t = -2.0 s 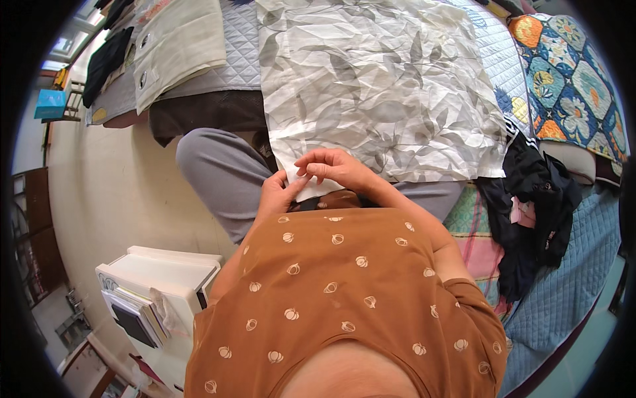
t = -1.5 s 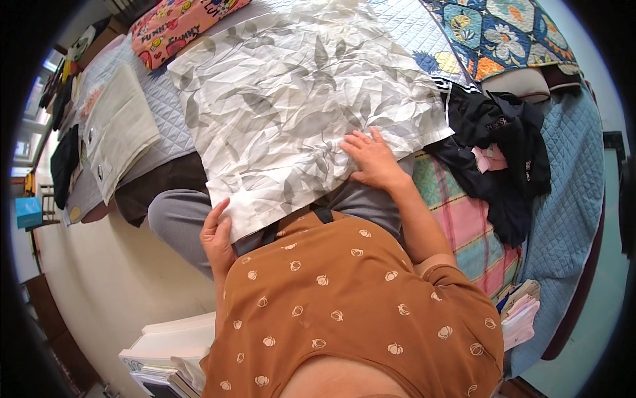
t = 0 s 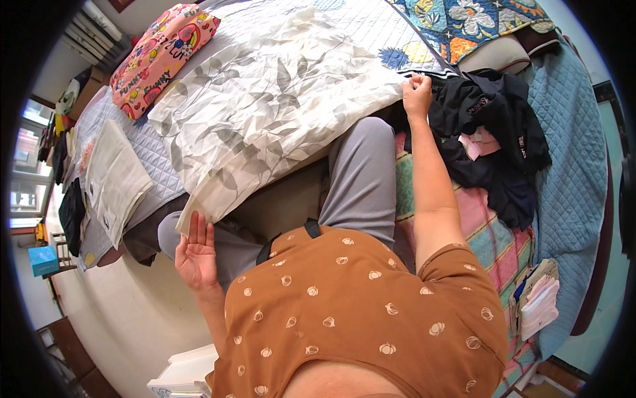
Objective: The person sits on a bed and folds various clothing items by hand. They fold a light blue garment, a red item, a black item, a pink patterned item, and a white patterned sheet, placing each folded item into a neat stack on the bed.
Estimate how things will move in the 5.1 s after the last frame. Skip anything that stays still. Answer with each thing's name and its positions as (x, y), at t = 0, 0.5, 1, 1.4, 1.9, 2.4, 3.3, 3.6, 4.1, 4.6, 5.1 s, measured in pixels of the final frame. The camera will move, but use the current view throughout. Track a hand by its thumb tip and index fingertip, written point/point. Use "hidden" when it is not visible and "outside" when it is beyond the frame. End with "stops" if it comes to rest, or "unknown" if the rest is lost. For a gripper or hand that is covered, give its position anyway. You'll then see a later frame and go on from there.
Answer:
white cloth with gray leaf pattern: (273, 107) (269, 107) (266, 112) (263, 116) (269, 121) (266, 128) (268, 121) (262, 114) (266, 103) (255, 101) (259, 102)
left hand: (182, 237)/(188, 217) (193, 240)/(190, 219) (184, 231)/(185, 220) (185, 228)/(186, 219) (159, 256)/(159, 245) (132, 253)/(129, 240) (159, 131)/(159, 128) (192, 120)/(180, 113) (241, 110)/(227, 99) (201, 171)/(176, 173) (192, 180)/(173, 187)
right hand: (403, 80)/(411, 77) (381, 81)/(375, 79) (377, 76)/(375, 72) (381, 78)/(379, 74) (455, 85)/(452, 81) (466, 82)/(464, 75) (349, 34)/(352, 32) (289, 55)/(296, 37) (312, 62)/(324, 47) (261, 127)/(261, 103) (263, 126)/(262, 103)

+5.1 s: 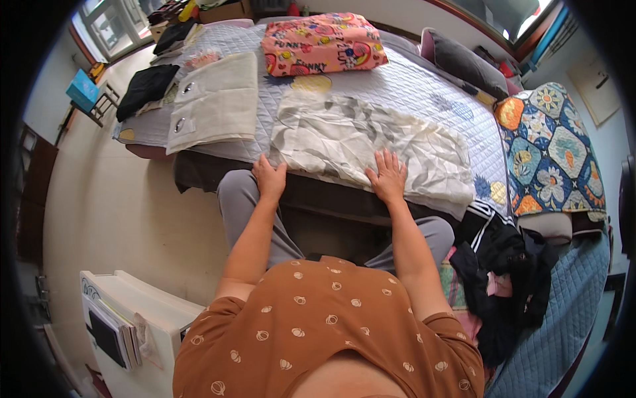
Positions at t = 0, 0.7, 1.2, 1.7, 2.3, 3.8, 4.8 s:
white cloth with gray leaf pattern: (370, 147) (369, 148) (374, 156) (374, 156) (374, 156) (374, 156) (382, 154)
left hand: (283, 163)/(262, 153) (262, 157)/(260, 149) (244, 156)/(324, 136) unknown
right hand: (368, 171)/(379, 153) (388, 176)/(401, 161) (390, 174)/(402, 159) (390, 174)/(402, 160) (440, 189)/(453, 177) (418, 173)/(435, 166) (462, 192)/(462, 195)

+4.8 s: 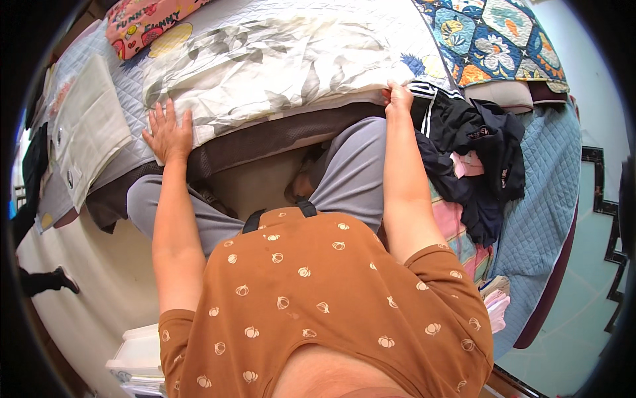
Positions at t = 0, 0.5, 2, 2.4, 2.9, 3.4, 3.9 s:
white cloth with gray leaf pattern: (278, 70) (261, 73) (262, 80) (257, 72) (209, 81) (207, 83) (213, 85)
right hand: (388, 75)/(389, 78) (368, 71)/(367, 69) (383, 78)/(375, 77) (381, 56)/(374, 52) (180, 131)/(171, 115) (186, 120)/(188, 96) (239, 98)/(245, 72)

